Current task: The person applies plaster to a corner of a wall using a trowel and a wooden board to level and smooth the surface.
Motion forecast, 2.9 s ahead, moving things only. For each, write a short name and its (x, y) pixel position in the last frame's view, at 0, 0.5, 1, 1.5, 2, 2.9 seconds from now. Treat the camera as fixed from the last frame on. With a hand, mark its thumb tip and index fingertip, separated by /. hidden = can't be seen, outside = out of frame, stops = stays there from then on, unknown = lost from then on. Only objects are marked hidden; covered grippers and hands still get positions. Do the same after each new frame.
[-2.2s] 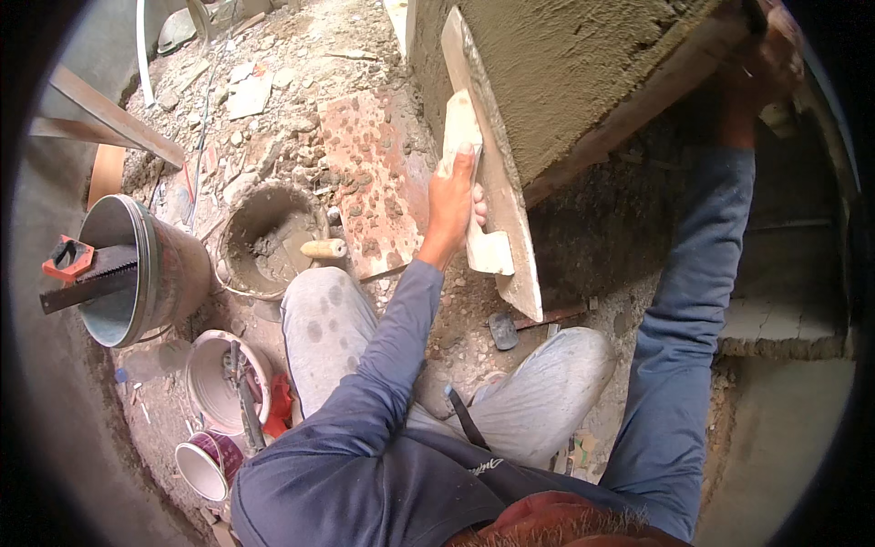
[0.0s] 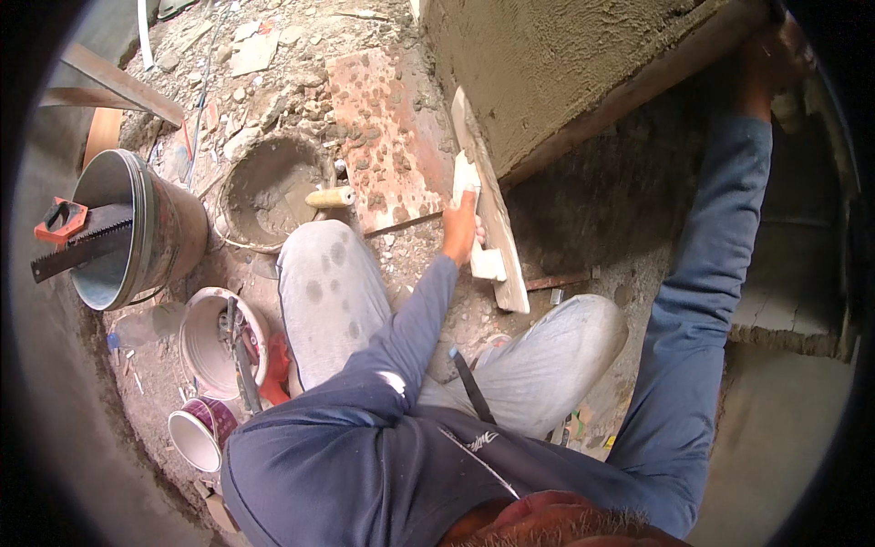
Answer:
wooden plastering float: (485, 202) (478, 110) (480, 181) (530, 66) outside outside
left hand: (468, 184)/(475, 198) (457, 68)/(463, 90) (462, 164)/(470, 181) (523, 43)/(512, 66) outside unknown

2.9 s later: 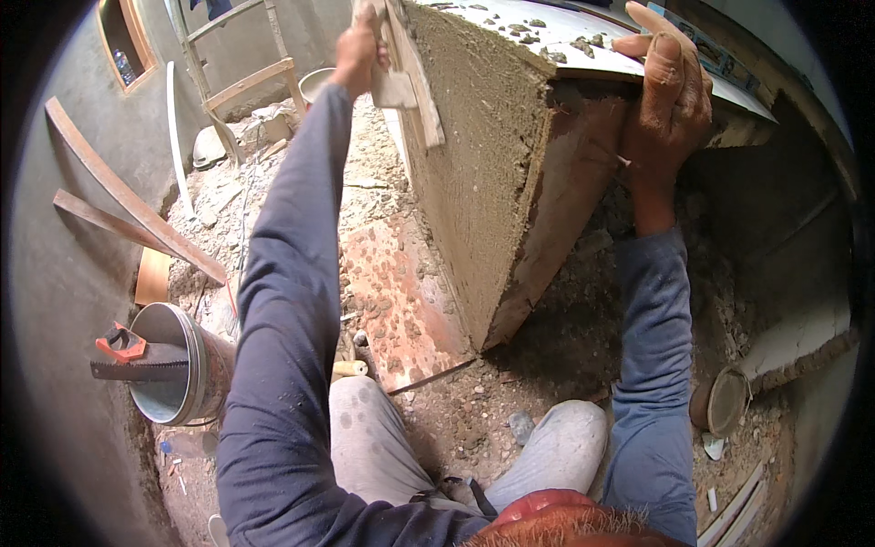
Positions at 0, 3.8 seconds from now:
wooden plastering float: (403, 66) (278, 241)
left hand: (371, 5)/(382, 28) (263, 147)/(260, 190)

